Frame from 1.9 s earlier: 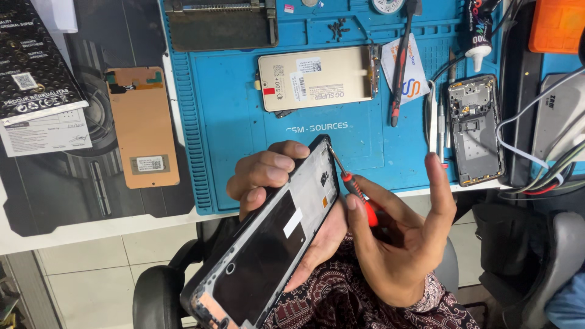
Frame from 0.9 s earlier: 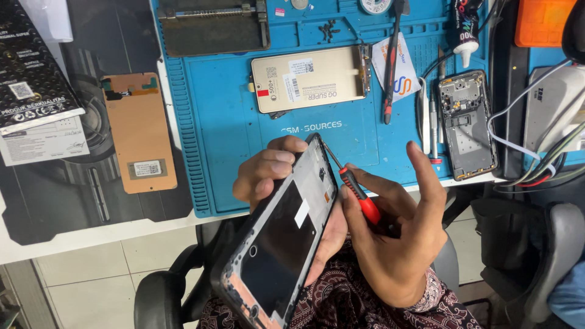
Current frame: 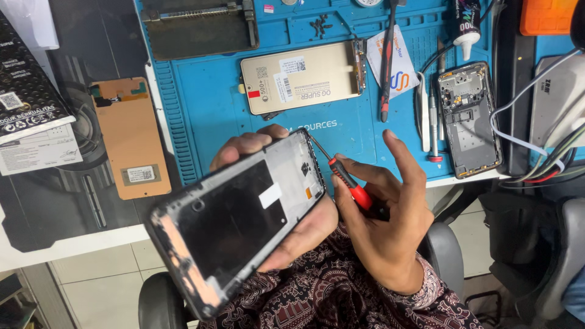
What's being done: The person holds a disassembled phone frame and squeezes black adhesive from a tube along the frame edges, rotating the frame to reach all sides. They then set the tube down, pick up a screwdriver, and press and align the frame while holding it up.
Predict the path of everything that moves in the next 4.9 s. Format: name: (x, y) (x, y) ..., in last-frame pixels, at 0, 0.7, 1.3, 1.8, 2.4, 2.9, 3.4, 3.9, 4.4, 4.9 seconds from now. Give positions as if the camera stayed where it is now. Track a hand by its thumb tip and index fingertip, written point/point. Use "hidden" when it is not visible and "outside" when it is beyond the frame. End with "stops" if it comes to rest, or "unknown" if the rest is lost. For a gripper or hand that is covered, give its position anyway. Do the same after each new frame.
black and silver phone frame: (239, 218) (210, 186) (209, 164) (223, 142) (283, 92) (290, 95) (311, 97) stops
red and black screwdriver: (346, 178) (351, 164) (389, 171) (391, 144) (369, 124) stops
left hand: (263, 262)/(215, 177) (207, 242)/(213, 131) (188, 221)/(211, 115) (179, 181)/(236, 103) (230, 110)/(284, 66) (236, 111)/(292, 64) (255, 124)/(333, 83) (257, 127)/(330, 82) (256, 133)/(325, 80) (260, 134)/(324, 82)
right hand: (336, 179)/(394, 133) (339, 168)/(395, 122) (375, 165)/(452, 106) (382, 147)/(425, 105) (376, 143)/(365, 133) (379, 159)/(361, 154) (372, 173)/(405, 165) (343, 193)/(395, 192) (338, 195)/(394, 188) (354, 183)/(418, 181)

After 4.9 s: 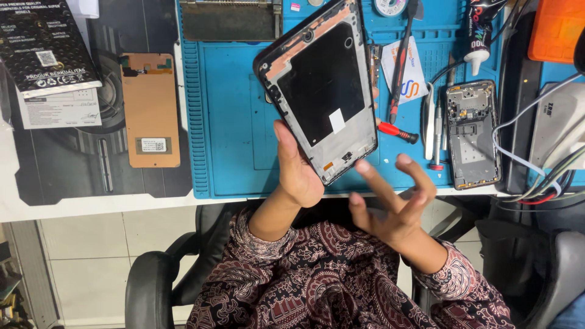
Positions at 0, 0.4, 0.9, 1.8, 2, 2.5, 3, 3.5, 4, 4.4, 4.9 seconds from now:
black and silver phone frame: (322, 95) (321, 95) (321, 96) (317, 94) (317, 93) (306, 95) (307, 96) (297, 90) (313, 108) (312, 185) (327, 181)
left hand: (271, 124)/(338, 84) (270, 124)/(336, 86) (269, 129)/(333, 90) (265, 130)/(333, 88) (267, 134)/(331, 92) (259, 141)/(324, 88) (258, 136)/(326, 84) (248, 127)/(315, 82) (274, 161)/(309, 56) (226, 128)/(350, 131) (286, 200)/(341, 135)
right hand: (355, 188)/(418, 187) (339, 201)/(394, 200) (349, 195)/(410, 179) (369, 196)/(444, 180) (341, 204)/(407, 178) (341, 220)/(401, 195) (338, 218)/(387, 194) (359, 193)/(425, 169) (341, 174)/(494, 123) (378, 165)/(475, 192) (395, 146)/(540, 139)

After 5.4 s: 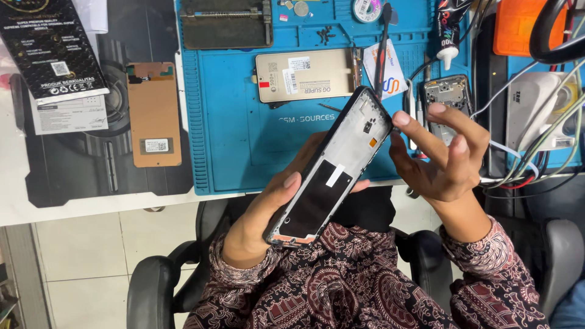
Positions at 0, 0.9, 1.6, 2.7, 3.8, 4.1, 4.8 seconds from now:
black and silver phone frame: (330, 168) (341, 165) (337, 165) (331, 159) (335, 148) (338, 153) (339, 153)
left hand: (298, 174)/(339, 132) (296, 175)/(349, 125) (297, 181)/(337, 148) (287, 180)/(330, 146) (294, 159)/(350, 114) (296, 167)/(348, 128) (302, 171)/(346, 128)
right hand: (399, 130)/(454, 133) (391, 153)/(459, 139) (383, 142)/(444, 135) (361, 179)/(419, 178) (352, 214)/(394, 200) (385, 167)/(448, 153) (374, 230)/(420, 213)

